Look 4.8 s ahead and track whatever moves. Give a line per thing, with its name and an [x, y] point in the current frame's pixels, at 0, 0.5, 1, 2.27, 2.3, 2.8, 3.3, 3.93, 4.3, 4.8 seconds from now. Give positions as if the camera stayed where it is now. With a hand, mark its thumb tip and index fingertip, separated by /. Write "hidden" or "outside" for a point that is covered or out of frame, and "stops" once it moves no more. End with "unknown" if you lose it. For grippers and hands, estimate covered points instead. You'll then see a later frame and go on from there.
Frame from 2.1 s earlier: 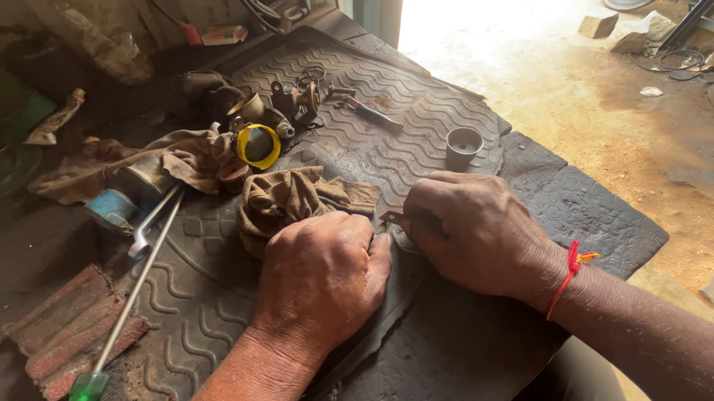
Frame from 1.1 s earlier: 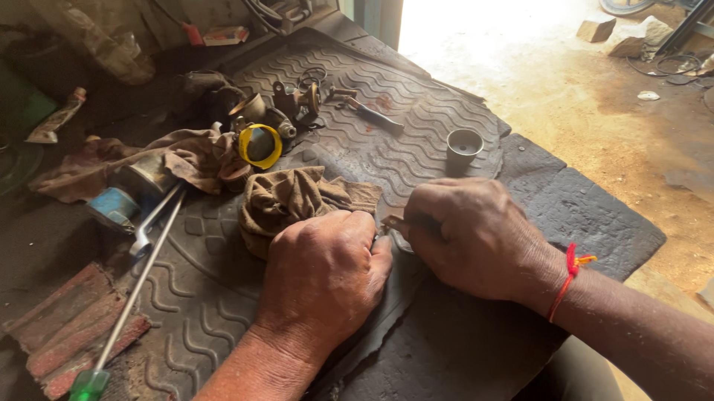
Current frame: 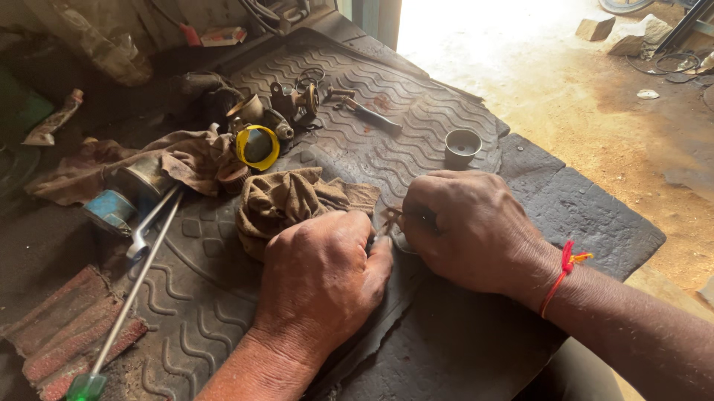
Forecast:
flat dark metal blade: [397, 215] [399, 214] [397, 219] [396, 224] [397, 223] [400, 215] [399, 208] [395, 220] [405, 196] [440, 224]
right hand: [413, 221]/[423, 221] [411, 216]/[427, 220] [413, 225]/[424, 226] [410, 224]/[425, 226] [410, 224]/[426, 226] [410, 218]/[425, 220] [413, 213]/[427, 215] [409, 226]/[422, 226] [408, 198]/[436, 206] [442, 238]/[442, 215]

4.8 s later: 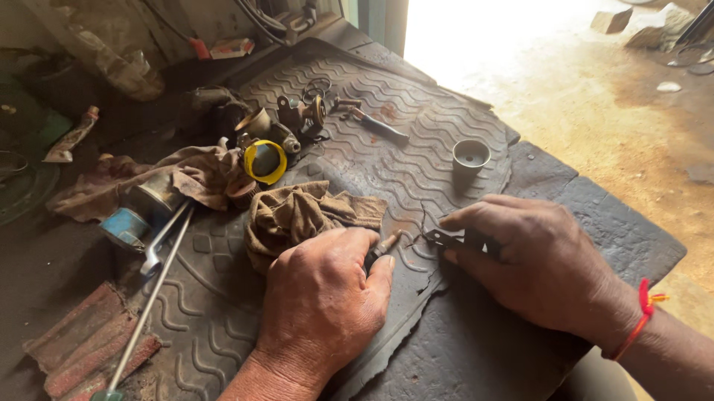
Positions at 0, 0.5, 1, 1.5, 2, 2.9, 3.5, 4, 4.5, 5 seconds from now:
flat dark metal blade: [445, 239] [415, 238] [402, 238] [406, 228] [401, 229] [399, 229] [400, 229] [400, 231] [399, 236] [397, 229]
left hand: [391, 257]/[370, 258] [393, 257]/[373, 255] [393, 258]/[367, 268] stops
right hand: [447, 254]/[447, 230] [434, 253]/[432, 244] [414, 242]/[420, 234] [418, 225]/[426, 224] [410, 228]/[419, 228] [410, 232]/[416, 232] [412, 233]/[415, 231] [410, 237]/[408, 232] [407, 243]/[413, 238] [410, 230]/[414, 230]

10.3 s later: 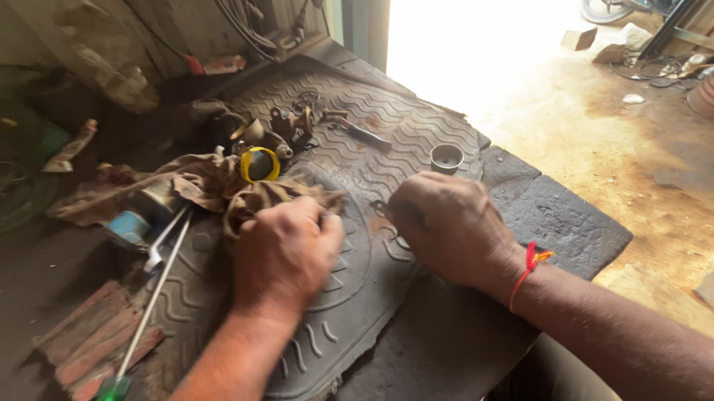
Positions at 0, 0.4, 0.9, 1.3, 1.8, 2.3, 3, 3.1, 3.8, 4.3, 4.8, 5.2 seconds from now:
crumpled brown rag: [271, 200] [200, 212] [210, 219] stops
small brass-tipped metal part: [325, 219] [289, 227] [365, 233] [361, 231] stops
flat dark metal blade: [385, 208] [399, 187] [382, 215] [378, 224] [371, 222] [374, 220] [373, 217] [371, 217] [374, 217] [370, 225] [367, 226] [373, 215]
left hand: [330, 210]/[319, 225] [308, 216]/[297, 229] [373, 239]/[349, 244] [365, 235]/[345, 247] [365, 235]/[344, 251] [365, 235]/[344, 251] [365, 234]/[344, 252] [363, 236]/[342, 252] [364, 237]/[342, 244] [364, 234]/[343, 250] stops
right hand: [398, 208]/[404, 213] [402, 191]/[419, 197] [397, 221]/[403, 219] [386, 229]/[394, 225] [384, 228]/[389, 227] [382, 218]/[394, 225] [382, 221]/[390, 218] [383, 220]/[390, 220] [384, 223]/[393, 219] [381, 233]/[383, 228] [382, 233]/[384, 228] [379, 213]/[396, 214]

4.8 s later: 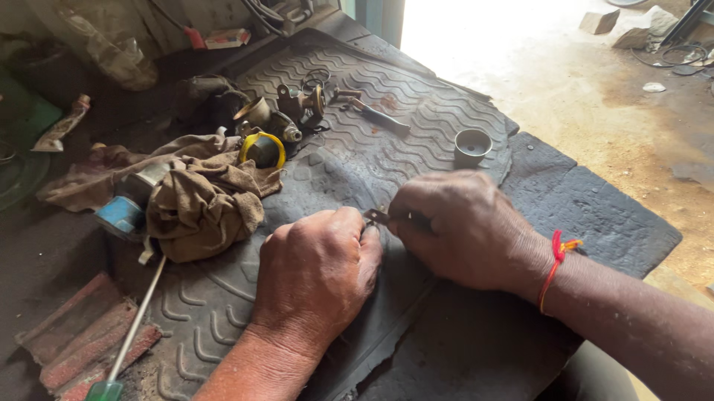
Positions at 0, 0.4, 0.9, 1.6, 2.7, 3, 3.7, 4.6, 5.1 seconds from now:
right hand: [398, 225]/[400, 220] [395, 203]/[413, 205] [397, 204]/[410, 207] [400, 214]/[407, 206] [392, 230]/[398, 224] [402, 218]/[400, 212] [394, 223]/[394, 218] [387, 208]/[395, 209] [391, 211]/[398, 206]

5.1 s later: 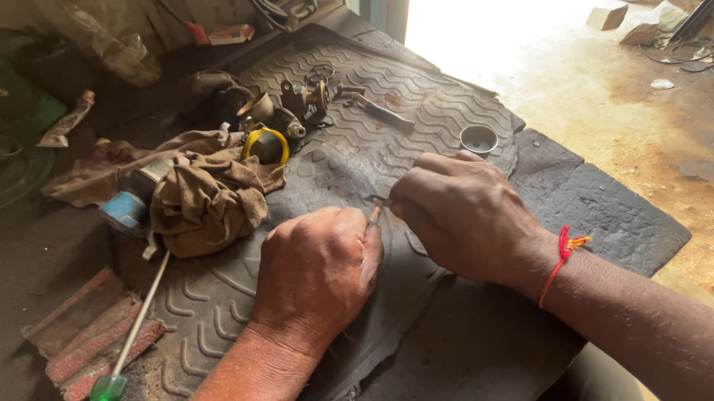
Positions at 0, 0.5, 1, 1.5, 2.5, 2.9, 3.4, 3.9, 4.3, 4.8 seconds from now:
flat dark metal blade: [382, 202] [386, 202] [387, 208] [382, 202] [394, 208] [389, 218] [398, 210] [390, 210] [383, 210] [383, 212]
left hand: [374, 226]/[353, 245] [381, 235]/[350, 238] [374, 225]/[352, 243] [373, 225]/[351, 244] [378, 231]/[352, 236] [375, 226]/[354, 236] [367, 225]/[343, 227] [369, 230]/[352, 222] stops
right hand: [397, 208]/[404, 204] [403, 211]/[409, 202] [395, 211]/[404, 211] [397, 210]/[402, 203] [412, 213]/[400, 191] [409, 226]/[395, 214] [417, 216]/[414, 208] [396, 214]/[402, 205] [396, 207]/[401, 202] [400, 212]/[399, 209]

